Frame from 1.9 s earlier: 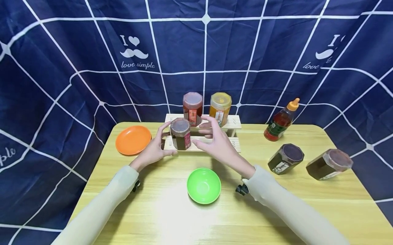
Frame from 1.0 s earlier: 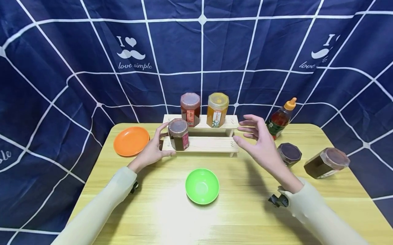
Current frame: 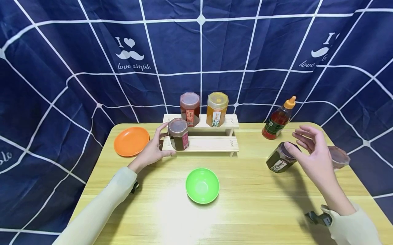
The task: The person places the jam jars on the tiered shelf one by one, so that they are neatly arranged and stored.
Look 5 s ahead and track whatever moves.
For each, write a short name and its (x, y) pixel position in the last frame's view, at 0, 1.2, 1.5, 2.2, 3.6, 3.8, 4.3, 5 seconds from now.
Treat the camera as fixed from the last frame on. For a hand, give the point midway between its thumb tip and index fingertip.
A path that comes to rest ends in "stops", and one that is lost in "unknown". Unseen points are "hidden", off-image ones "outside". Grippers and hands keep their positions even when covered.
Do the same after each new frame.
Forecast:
dark purple jam jar with white label: (283, 158) (283, 158) (284, 157) (281, 158) (243, 149) (235, 146) (218, 141) (207, 137)
right hand: (300, 136) (294, 155) (295, 155) (291, 157) (252, 145) (244, 142) (226, 138) (214, 133)

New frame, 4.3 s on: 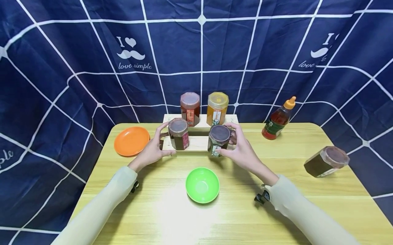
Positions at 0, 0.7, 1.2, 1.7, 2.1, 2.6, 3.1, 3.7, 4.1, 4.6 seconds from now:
dark purple jam jar with white label: (219, 141) (208, 137) (206, 135) stops
right hand: (227, 138) (215, 133) (214, 131) (214, 130) (218, 130) (227, 131) (248, 129) (286, 129) (318, 132) (349, 145)

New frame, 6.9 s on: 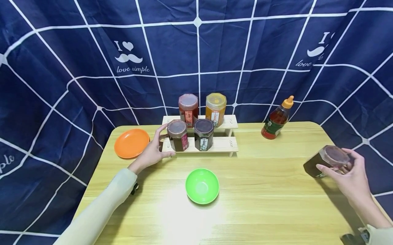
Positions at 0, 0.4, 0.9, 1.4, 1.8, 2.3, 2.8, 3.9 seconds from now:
brown jam jar with clear lid: (326, 161) (323, 162) (313, 158) (294, 151) (274, 143) (252, 137) (238, 136) (233, 135)
right hand: (340, 159) (339, 158) (328, 155) (309, 147) (288, 140) (264, 134) (248, 132) (242, 130)

